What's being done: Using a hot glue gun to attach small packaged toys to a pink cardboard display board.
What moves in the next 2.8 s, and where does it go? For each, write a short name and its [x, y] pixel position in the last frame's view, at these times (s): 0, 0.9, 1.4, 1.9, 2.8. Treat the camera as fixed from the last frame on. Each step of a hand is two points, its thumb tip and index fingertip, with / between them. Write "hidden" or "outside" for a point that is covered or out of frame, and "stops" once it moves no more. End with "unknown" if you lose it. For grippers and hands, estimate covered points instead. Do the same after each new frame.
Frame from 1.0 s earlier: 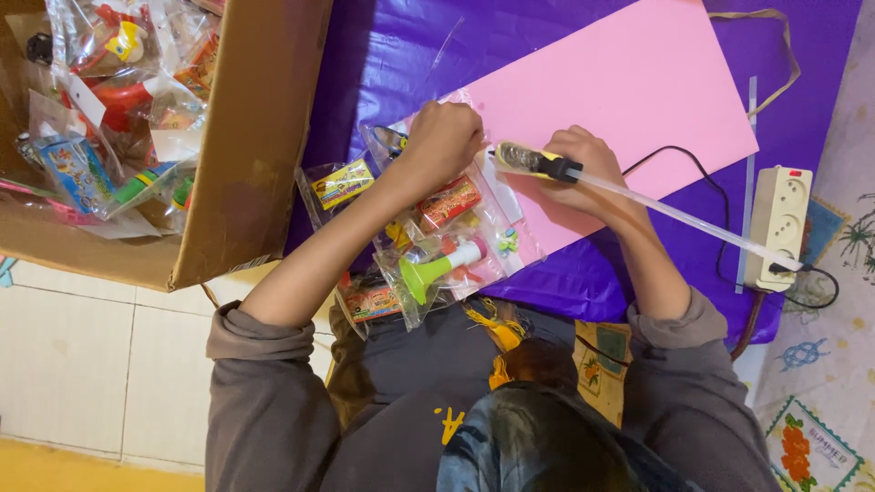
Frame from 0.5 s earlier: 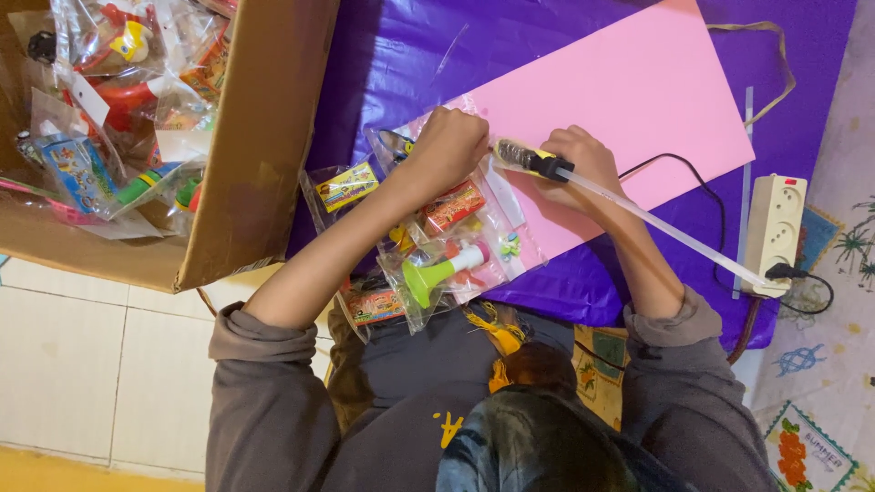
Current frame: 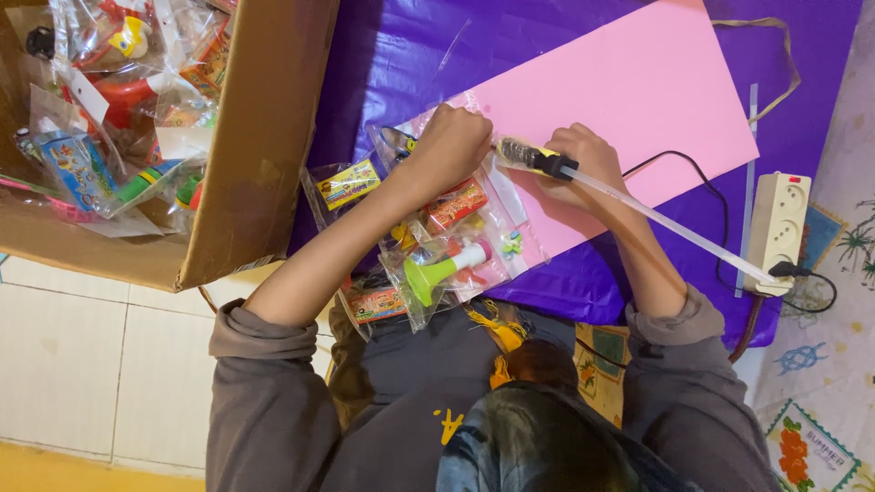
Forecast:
hot glue gun: [537, 160] [541, 163] [541, 165] [554, 165] [564, 159]
left hand: [485, 144]/[482, 143] [486, 143]/[486, 144] [485, 149]/[486, 146] [488, 151]/[487, 148] [505, 165]/[477, 167]
right hand: [544, 179]/[549, 174] [547, 182]/[552, 178] [547, 185]/[555, 181] [550, 186]/[562, 181] [566, 183]/[571, 177]

